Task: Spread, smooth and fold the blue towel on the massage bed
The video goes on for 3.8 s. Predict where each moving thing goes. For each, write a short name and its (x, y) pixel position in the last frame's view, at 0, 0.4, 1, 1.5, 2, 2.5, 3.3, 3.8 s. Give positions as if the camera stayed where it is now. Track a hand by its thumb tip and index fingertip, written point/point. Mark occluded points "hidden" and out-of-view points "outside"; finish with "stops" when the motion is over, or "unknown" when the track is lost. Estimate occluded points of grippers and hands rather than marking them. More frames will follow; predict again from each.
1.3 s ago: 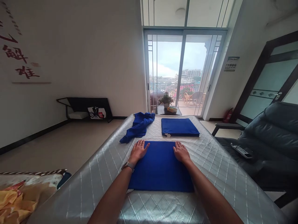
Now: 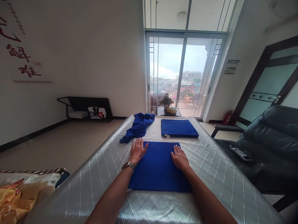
left hand: (148, 144)/(143, 139) (177, 151)/(175, 146) (147, 151)/(142, 146) (147, 151)/(142, 146) (149, 151)/(144, 144) (170, 163)/(165, 154) (144, 166)/(139, 156) (163, 170)/(161, 158)
right hand: (172, 152)/(175, 146) (173, 155)/(173, 147) (172, 153)/(175, 147) (173, 154)/(175, 146) (174, 162)/(177, 154) (174, 163)/(177, 154) (176, 172)/(178, 161) (176, 180)/(178, 168)

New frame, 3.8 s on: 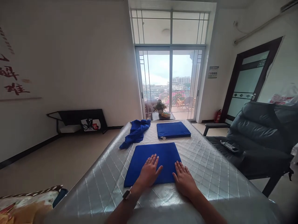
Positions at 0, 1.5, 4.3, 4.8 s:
left hand: (161, 166)/(159, 157) (143, 180)/(137, 169) (142, 169)/(138, 160) (152, 163)/(144, 156)
right hand: (173, 173)/(175, 164) (173, 174)/(175, 164) (171, 155)/(173, 149) (170, 156)/(173, 150)

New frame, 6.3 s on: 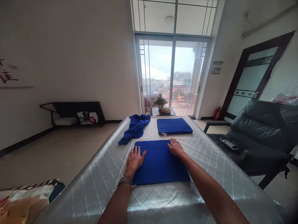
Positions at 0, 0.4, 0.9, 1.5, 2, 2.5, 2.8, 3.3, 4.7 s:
left hand: (146, 152)/(138, 147) (145, 152)/(138, 148) (158, 148)/(152, 143) (169, 145)/(165, 141) (153, 145)/(149, 141) (145, 145)/(140, 141) (145, 144)/(140, 141) (149, 144)/(146, 140) (146, 146)/(140, 142)

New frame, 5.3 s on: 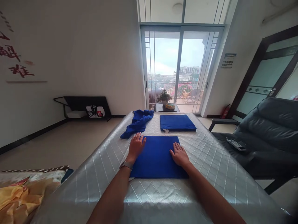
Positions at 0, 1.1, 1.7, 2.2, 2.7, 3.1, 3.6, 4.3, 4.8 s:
left hand: (146, 139)/(145, 135) (144, 156)/(139, 148) (143, 156)/(137, 148) (182, 166)/(179, 155) (145, 169)/(142, 158) (142, 171)/(137, 159) (142, 171)/(137, 159) (142, 169)/(136, 158) (178, 158)/(176, 149)
right hand: (170, 150)/(174, 144) (172, 150)/(174, 143) (172, 165)/(176, 156) (177, 167)/(176, 156) (172, 165)/(176, 155) (173, 165)/(176, 155) (171, 155)/(175, 147) (171, 155)/(175, 148) (173, 157)/(174, 148)

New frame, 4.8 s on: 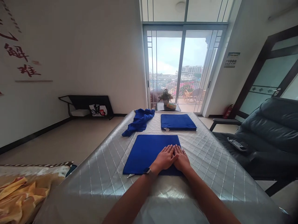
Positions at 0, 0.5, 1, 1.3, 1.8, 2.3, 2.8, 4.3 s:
left hand: (177, 155)/(176, 147) (145, 150)/(140, 144) (145, 150)/(140, 144) (145, 150)/(140, 144) (145, 150)/(139, 144) (179, 147)/(177, 142) (152, 144)/(147, 139) (146, 145)/(140, 140)
right hand: (173, 154)/(174, 146) (171, 153)/(175, 146) (171, 152)/(175, 145) (170, 144)/(173, 139) (170, 145)/(174, 139) (172, 149)/(172, 141) (171, 145)/(173, 140) (170, 139)/(173, 135)

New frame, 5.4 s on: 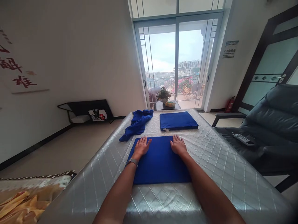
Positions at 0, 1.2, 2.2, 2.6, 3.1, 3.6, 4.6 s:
left hand: (150, 141)/(147, 137) (145, 142)/(140, 138) (175, 148)/(171, 142) (148, 148)/(143, 142) (147, 148)/(141, 143) (147, 146)/(142, 139) (141, 160)/(138, 152)
right hand: (171, 141)/(174, 136) (172, 145)/(175, 139) (173, 147)/(174, 140) (172, 145)/(175, 139) (172, 148)/(173, 139) (173, 153)/(176, 145) (173, 153)/(176, 145)

